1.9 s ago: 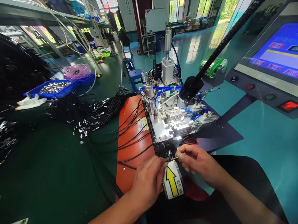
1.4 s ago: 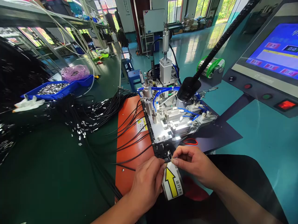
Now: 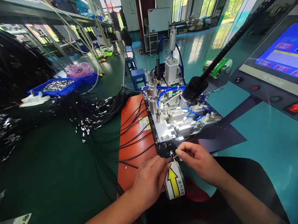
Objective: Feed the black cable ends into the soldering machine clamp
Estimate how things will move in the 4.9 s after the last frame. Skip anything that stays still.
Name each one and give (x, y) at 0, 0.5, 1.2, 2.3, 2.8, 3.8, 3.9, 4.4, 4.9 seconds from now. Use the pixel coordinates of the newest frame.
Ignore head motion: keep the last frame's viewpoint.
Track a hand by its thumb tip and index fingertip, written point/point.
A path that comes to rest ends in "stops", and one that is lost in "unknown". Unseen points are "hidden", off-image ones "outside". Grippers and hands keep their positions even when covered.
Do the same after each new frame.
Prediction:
left hand: (167, 166)/(169, 170) (159, 160)/(166, 157) (157, 159)/(165, 156) (161, 159)/(166, 156) stops
right hand: (176, 151)/(180, 159) (175, 147)/(176, 156) (173, 147)/(175, 156) (176, 149)/(175, 158) (174, 154)/(174, 161) (176, 148)/(172, 152) (176, 149)/(171, 151) (176, 150)/(173, 152) (176, 150)/(174, 154)

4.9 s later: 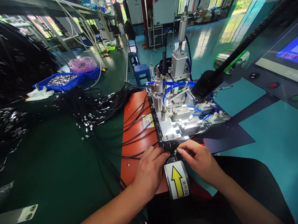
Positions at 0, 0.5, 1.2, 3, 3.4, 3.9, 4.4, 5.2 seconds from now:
left hand: (165, 157)/(171, 155) (165, 159)/(171, 156) (162, 159)/(166, 155) (165, 170)/(172, 161) (170, 165)/(174, 162) (170, 165)/(171, 165) (169, 165)/(171, 166) (170, 165)/(171, 168)

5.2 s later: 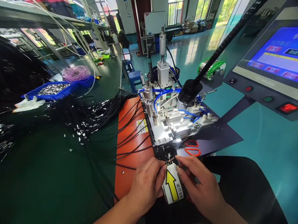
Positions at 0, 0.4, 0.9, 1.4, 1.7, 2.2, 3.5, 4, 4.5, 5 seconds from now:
right hand: (181, 170)/(175, 160) (180, 171)/(174, 159) (181, 168)/(176, 158) (178, 171)/(172, 161) (181, 169)/(176, 160) (180, 169)/(174, 161) (176, 166)/(175, 171) (175, 167)/(172, 170) (171, 164)/(171, 164) (168, 161)/(169, 165)

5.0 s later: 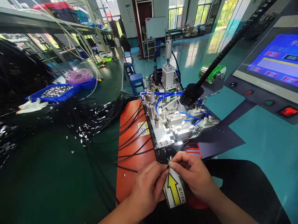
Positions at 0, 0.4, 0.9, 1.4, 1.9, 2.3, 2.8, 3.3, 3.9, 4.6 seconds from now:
left hand: (165, 173)/(169, 175) (166, 174)/(170, 175) (167, 174)/(170, 172) (159, 167)/(167, 163) (157, 166)/(165, 163) (158, 164)/(165, 163) stops
right hand: (170, 164)/(171, 168) (177, 160)/(176, 164) (176, 161)/(179, 168) (175, 154)/(176, 162) (173, 153)/(175, 161) (174, 153)/(175, 161) (174, 154)/(175, 161) (173, 153)/(176, 162) (175, 160)/(174, 169) (174, 158)/(175, 165)

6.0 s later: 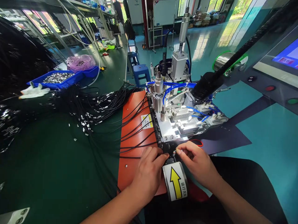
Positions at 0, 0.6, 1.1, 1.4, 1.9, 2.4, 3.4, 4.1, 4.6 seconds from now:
black cable with stripped end: (132, 157) (131, 159) (130, 158) (129, 159) (131, 154) (137, 138) stops
black cable with stripped end: hidden hidden hidden hidden hidden (156, 168) (132, 156) stops
small bunch of black cables: hidden hidden hidden hidden (153, 194) (156, 174) (127, 171) stops
left hand: (162, 159)/(169, 156) (159, 158)/(166, 157) (160, 158)/(165, 157) (157, 162)/(163, 157) (160, 161)/(164, 156) (154, 168)/(158, 172) (165, 161)/(169, 162) (165, 162)/(167, 165) (166, 162)/(168, 164)
right hand: (180, 151)/(177, 154) (179, 149)/(179, 155) (179, 149)/(180, 156) (155, 212)/(158, 211) (153, 203)/(153, 213) (169, 175)/(166, 185) (190, 163)/(188, 156) (188, 165)/(183, 153) (189, 166)/(184, 154)

